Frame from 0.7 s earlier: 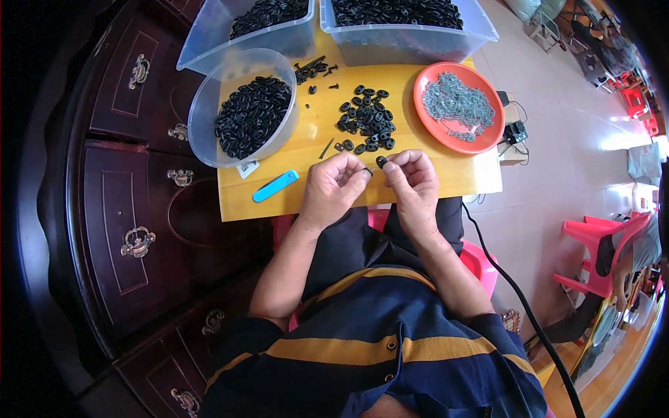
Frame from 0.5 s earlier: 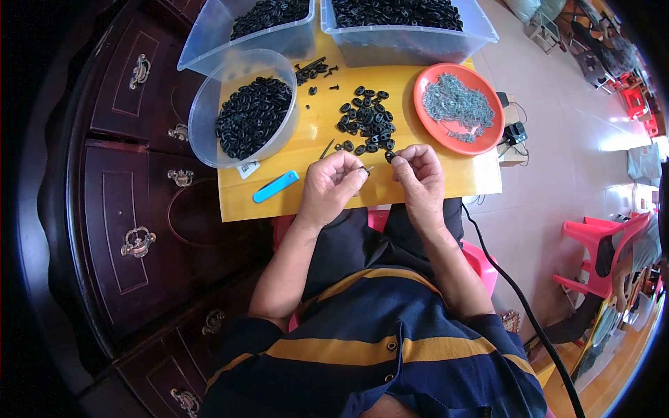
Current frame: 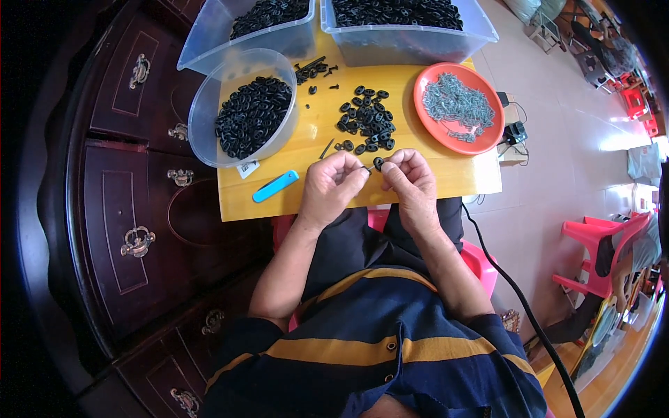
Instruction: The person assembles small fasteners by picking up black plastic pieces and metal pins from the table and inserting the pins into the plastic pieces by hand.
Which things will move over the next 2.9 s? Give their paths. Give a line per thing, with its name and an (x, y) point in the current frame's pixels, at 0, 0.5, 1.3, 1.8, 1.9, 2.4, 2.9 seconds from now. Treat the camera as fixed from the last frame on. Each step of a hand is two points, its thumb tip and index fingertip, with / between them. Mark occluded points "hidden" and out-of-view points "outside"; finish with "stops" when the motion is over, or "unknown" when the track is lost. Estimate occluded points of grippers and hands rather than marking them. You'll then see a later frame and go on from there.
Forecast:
black oval plastic piece: (378, 164) (376, 165) (375, 169) (373, 181) (373, 181) (370, 173) hidden
left hand: (365, 172)/(361, 176) (365, 174)/(360, 180) (371, 177)/(367, 175) (374, 191)/(379, 175) (373, 191)/(378, 175) (372, 183)/(375, 164) (371, 179)/(371, 174)
right hand: (387, 165)/(392, 162) (384, 166)/(385, 161) (385, 169)/(381, 164) (382, 179)/(388, 177) (381, 180)/(388, 178) (381, 171)/(385, 168) (309, 43)/(312, 45)

